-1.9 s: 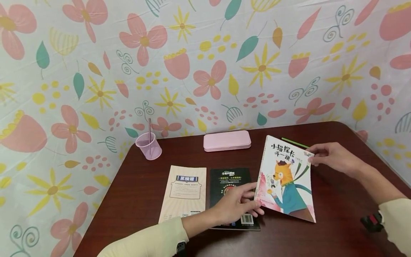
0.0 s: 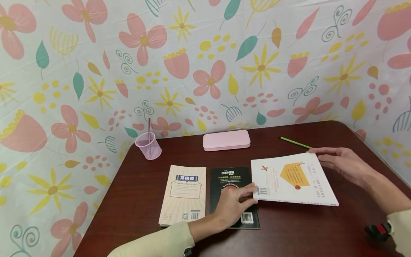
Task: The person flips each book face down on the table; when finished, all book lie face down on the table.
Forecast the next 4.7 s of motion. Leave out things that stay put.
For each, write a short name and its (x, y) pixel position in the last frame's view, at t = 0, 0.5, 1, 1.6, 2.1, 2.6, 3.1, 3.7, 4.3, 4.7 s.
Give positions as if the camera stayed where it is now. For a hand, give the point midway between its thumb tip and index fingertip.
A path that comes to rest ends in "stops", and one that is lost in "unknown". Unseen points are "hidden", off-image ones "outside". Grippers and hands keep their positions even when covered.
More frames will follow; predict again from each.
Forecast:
white picture book with cartoon cat cover: (292, 179) (288, 182) (289, 184) (289, 184) (289, 184) (291, 185) (294, 184) (297, 186) stops
left hand: (265, 195) (262, 192) (265, 195) (266, 196) (258, 173) (260, 171) (264, 173) (264, 178) (267, 187) (272, 199)
right hand: (317, 155) (316, 157) (313, 158) (313, 159) (318, 172) (328, 192) (334, 191) (340, 186) (341, 178) (335, 172)

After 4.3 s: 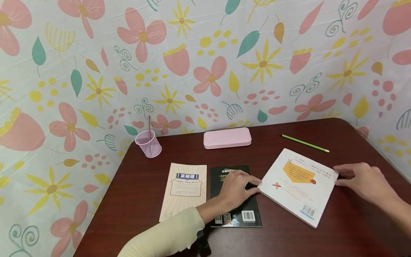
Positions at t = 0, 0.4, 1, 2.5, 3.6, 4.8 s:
white picture book with cartoon cat cover: (299, 185) (301, 187) (300, 188) (295, 192) stops
left hand: (268, 186) (273, 197) (279, 210) (278, 220) stops
right hand: (343, 176) (337, 170) (325, 164) (312, 163) stops

